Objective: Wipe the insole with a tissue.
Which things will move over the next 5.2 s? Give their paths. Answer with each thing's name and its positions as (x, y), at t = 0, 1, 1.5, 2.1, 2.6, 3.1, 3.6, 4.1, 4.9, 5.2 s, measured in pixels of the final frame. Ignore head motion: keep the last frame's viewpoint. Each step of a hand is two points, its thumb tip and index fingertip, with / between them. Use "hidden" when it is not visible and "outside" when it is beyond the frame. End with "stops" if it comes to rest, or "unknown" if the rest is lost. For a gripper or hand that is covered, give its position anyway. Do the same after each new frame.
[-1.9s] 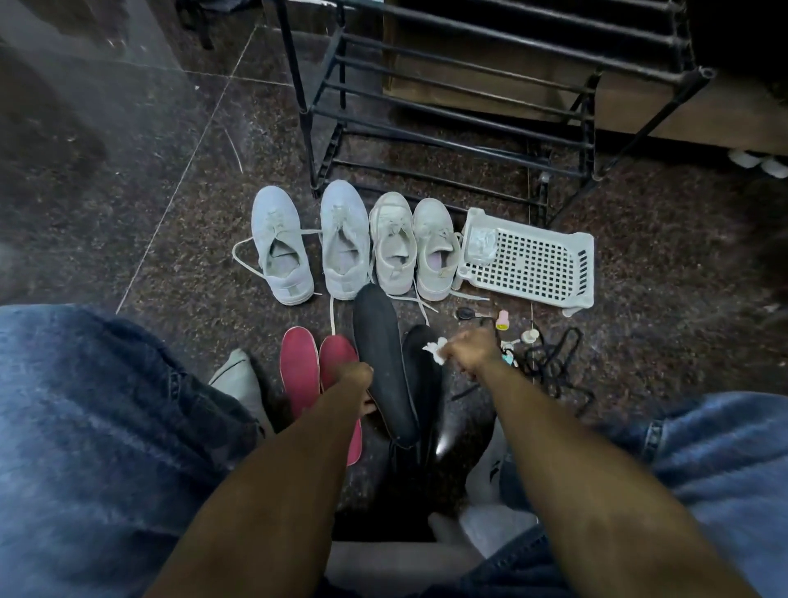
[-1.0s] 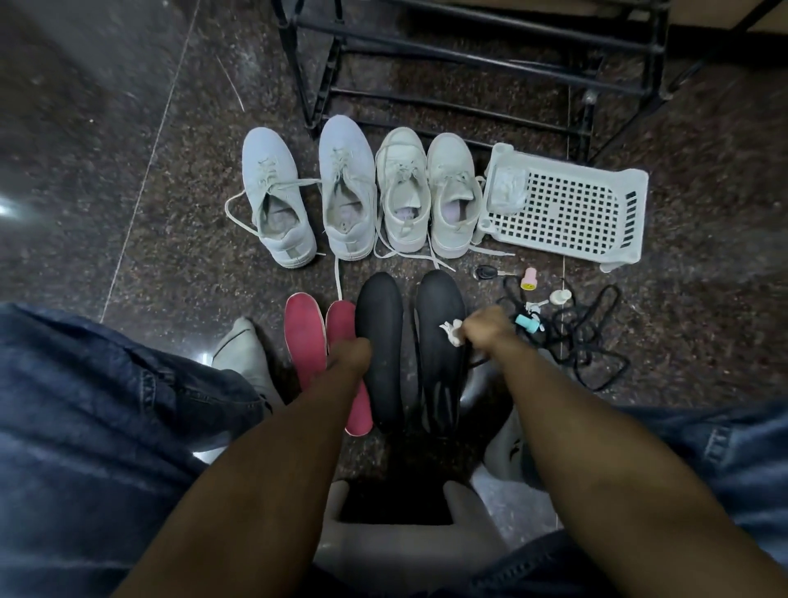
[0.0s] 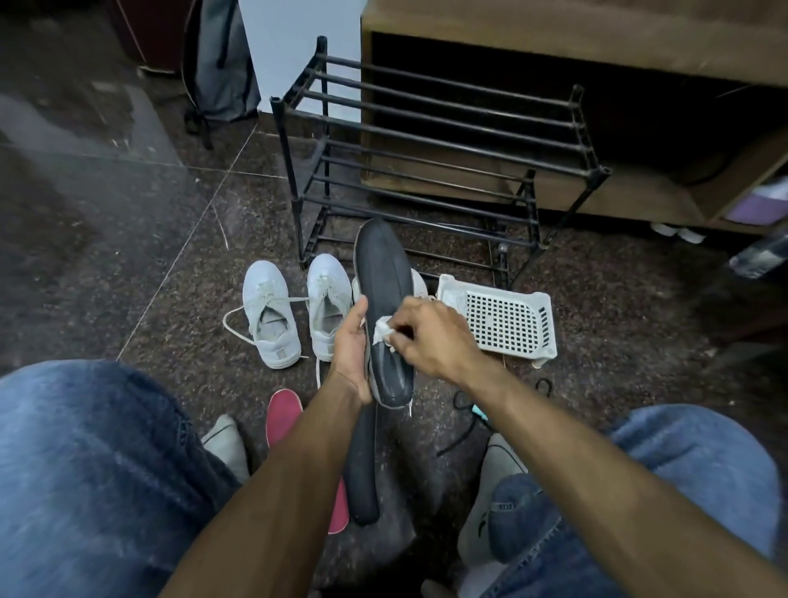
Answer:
black insole with pale edge: (385, 311) (375, 317) (374, 324) (371, 314) (380, 317) (378, 320) (380, 318) (387, 319) (377, 319) (372, 320)
crumpled white tissue: (384, 330) (370, 365) (371, 368) (373, 356) (377, 342) (374, 369) (375, 356) (401, 387) (378, 366) (371, 353)
left hand: (371, 302)/(412, 308) (359, 311)/(404, 317) (358, 319)/(407, 325) (354, 306)/(404, 315) (363, 311)/(408, 315) (357, 316)/(406, 321) (360, 313)/(405, 317) (367, 312)/(408, 322) (362, 312)/(407, 316) (357, 315)/(402, 314)
right hand: (387, 332)/(383, 327) (373, 366)/(373, 362) (375, 372)/(376, 376) (387, 356)/(381, 346) (377, 336)/(380, 341) (379, 379)/(369, 379) (380, 365)/(372, 363) (401, 386)/(394, 390) (382, 377)/(378, 379) (380, 361)/(378, 367)

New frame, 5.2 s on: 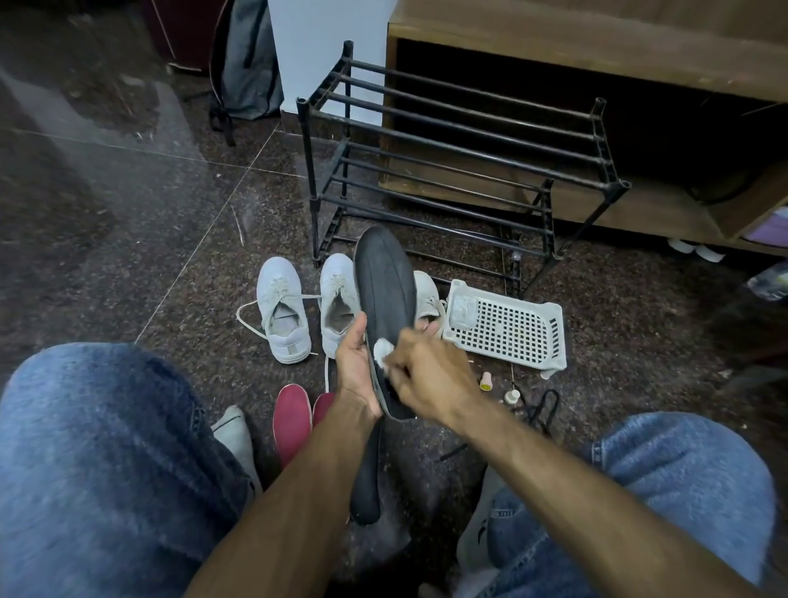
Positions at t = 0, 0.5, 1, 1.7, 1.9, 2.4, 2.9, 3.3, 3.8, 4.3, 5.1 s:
black insole with pale edge: (387, 321) (389, 322) (395, 314) (405, 316) (388, 319) (407, 325) (397, 319) (399, 321) (397, 322) (391, 309) (392, 309)
crumpled white tissue: (383, 353) (404, 365) (420, 393) (408, 353) (391, 372) (416, 345) (412, 368) (412, 368) (401, 391) (411, 377) (411, 348)
left hand: (371, 314)/(415, 316) (374, 316)/(420, 323) (380, 300)/(426, 319) (386, 305)/(428, 319) (378, 307)/(422, 324) (399, 317)/(433, 323) (381, 316)/(421, 323) (383, 319)/(424, 327) (381, 319)/(423, 325) (374, 309)/(419, 316) (377, 316)/(419, 317)
right hand: (392, 361)/(388, 367) (413, 375)/(408, 379) (419, 384)/(422, 381) (407, 351)/(404, 353) (397, 371)/(387, 368) (417, 340)/(412, 341) (416, 365)/(407, 369) (415, 364)/(406, 367) (406, 384)/(398, 391) (416, 378)/(401, 364) (412, 347)/(406, 346)

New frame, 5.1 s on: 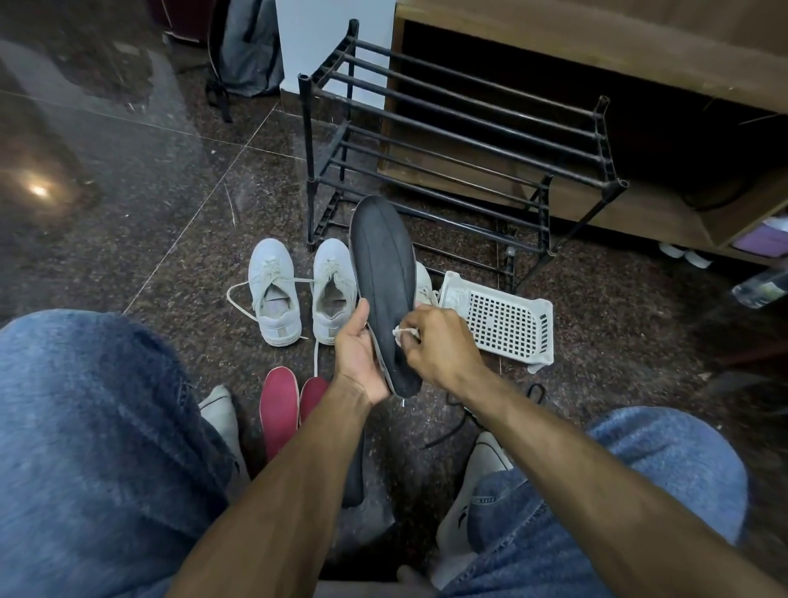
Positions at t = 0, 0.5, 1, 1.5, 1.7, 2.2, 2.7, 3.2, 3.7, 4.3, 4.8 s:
black insole with pale edge: (387, 295) (375, 300) (382, 293) (380, 298) (401, 312) (386, 330) (404, 338) (397, 358) (404, 396) (395, 375) (394, 373)
crumpled white tissue: (404, 334) (393, 366) (392, 380) (394, 384) (408, 334) (394, 367) (388, 331) (400, 309) (401, 291) (398, 303) (397, 305)
left hand: (371, 300)/(412, 304) (361, 301)/(405, 304) (368, 297)/(408, 301) (366, 303)/(405, 303) (388, 315)/(422, 317) (364, 282)/(411, 295) (375, 292)/(420, 304) (384, 300)/(423, 312) (395, 305)/(435, 319) (383, 298)/(420, 303) (375, 300)/(412, 305)
right hand: (405, 333)/(398, 332) (396, 363)/(388, 364) (390, 371)/(383, 376) (394, 376)/(385, 379) (409, 327)/(401, 326) (395, 368)/(385, 358) (390, 325)/(380, 319) (400, 306)/(394, 299) (404, 286)/(400, 279) (400, 302)/(396, 296) (403, 302)/(400, 299)

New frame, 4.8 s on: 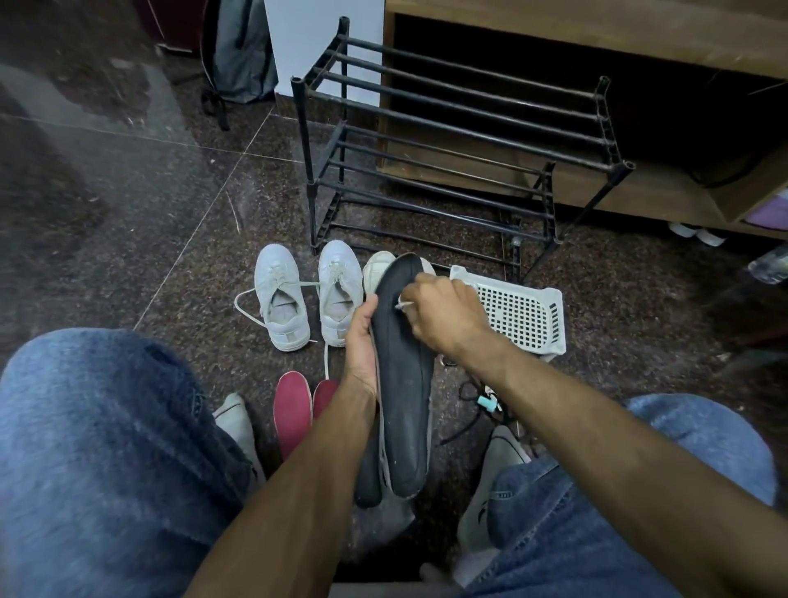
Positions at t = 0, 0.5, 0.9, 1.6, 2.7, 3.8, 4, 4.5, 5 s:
black insole with pale edge: (404, 372) (382, 329) (402, 359) (406, 373) (396, 367) (381, 320) (382, 311) (380, 309) (362, 304)
crumpled white tissue: (403, 305) (398, 370) (403, 296) (398, 292) (415, 328) (402, 351) (405, 335) (399, 339) (394, 367)
left hand: (380, 300)/(418, 303) (358, 271)/(399, 275) (378, 291)/(416, 291) (386, 295)/(421, 301) (391, 307)/(423, 321) (361, 281)/(406, 293) (381, 297)/(427, 308) (371, 298)/(417, 302) (354, 296)/(405, 305)
right hand: (408, 301)/(405, 298) (402, 366)/(391, 362) (404, 294)/(401, 291) (393, 293)/(390, 287) (412, 324)/(410, 321) (394, 341)/(394, 342) (399, 322)/(400, 324) (403, 335)/(396, 332) (395, 366)/(392, 368)

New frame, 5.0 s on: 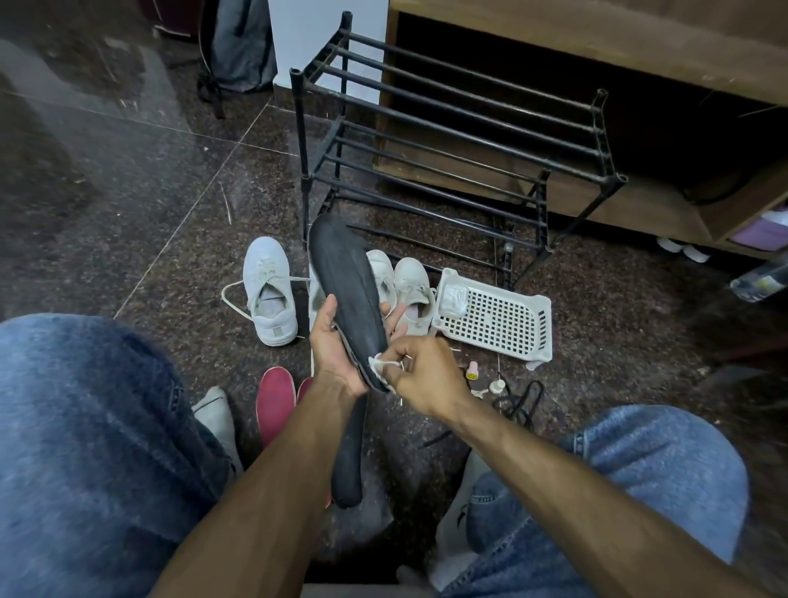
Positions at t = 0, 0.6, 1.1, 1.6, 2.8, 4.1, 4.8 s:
black insole with pale edge: (352, 302) (359, 296) (361, 304) (370, 305) (365, 307) (385, 434) (405, 428)
crumpled white tissue: (382, 367) (421, 344) (391, 367) (392, 368) (397, 390) (401, 425) (415, 420)
left hand: (344, 294)/(396, 305) (348, 289)/(398, 305) (350, 297)/(396, 307) (357, 307)/(405, 314) (352, 311)/(397, 315) (377, 441)/(382, 439) (357, 433)/(356, 436)
right hand: (382, 367)/(379, 368) (417, 339)/(415, 342) (396, 372)/(380, 351) (397, 367)/(381, 356) (392, 388)/(388, 382) (400, 424)/(402, 423) (417, 414)/(412, 416)

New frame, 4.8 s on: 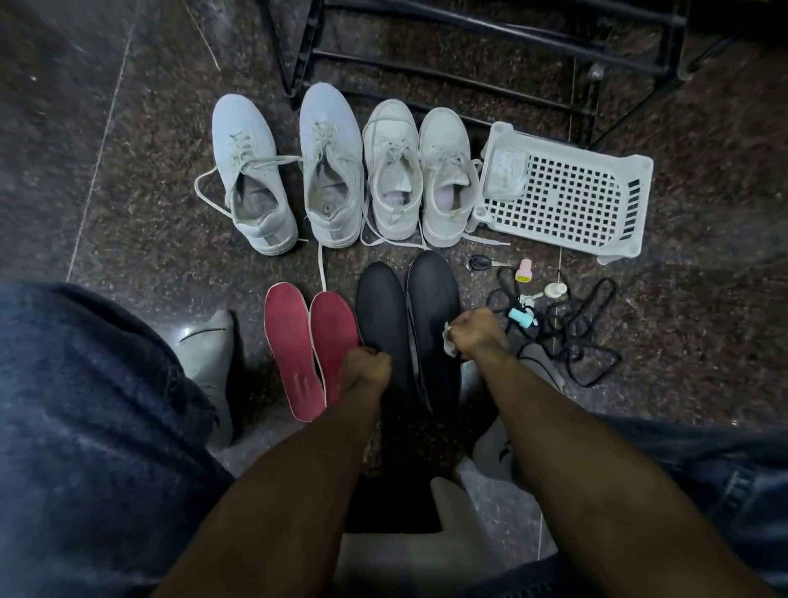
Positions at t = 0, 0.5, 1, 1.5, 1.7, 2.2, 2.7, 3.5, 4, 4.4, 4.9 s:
crumpled white tissue: (449, 340) (417, 338) (407, 346) (378, 343) (384, 318) (393, 286) (389, 296) (392, 323) (377, 338) (400, 269) (429, 214)
red insole: (335, 345) (335, 362) (347, 363) (342, 346) (351, 329) (374, 303) (384, 302) (364, 318) (358, 305) (386, 323) (411, 371)
left hand: (380, 359)/(380, 358) (337, 352)/(315, 362) (341, 354)/(339, 370) (341, 303)/(343, 309) (359, 272)/(371, 277) (369, 241)/(421, 247) (373, 229)/(431, 239) (365, 225)/(435, 257) (356, 222)/(430, 247) (379, 236)/(441, 242) (402, 272)/(445, 267)
right hand: (452, 335)/(446, 336) (412, 331)/(411, 331) (403, 337)/(404, 341) (372, 340)/(374, 334) (377, 313)/(378, 306) (388, 280)/(382, 267) (391, 289)/(378, 281) (393, 329)/(382, 313) (378, 342)/(367, 334) (399, 272)/(390, 258) (432, 216)/(426, 196)

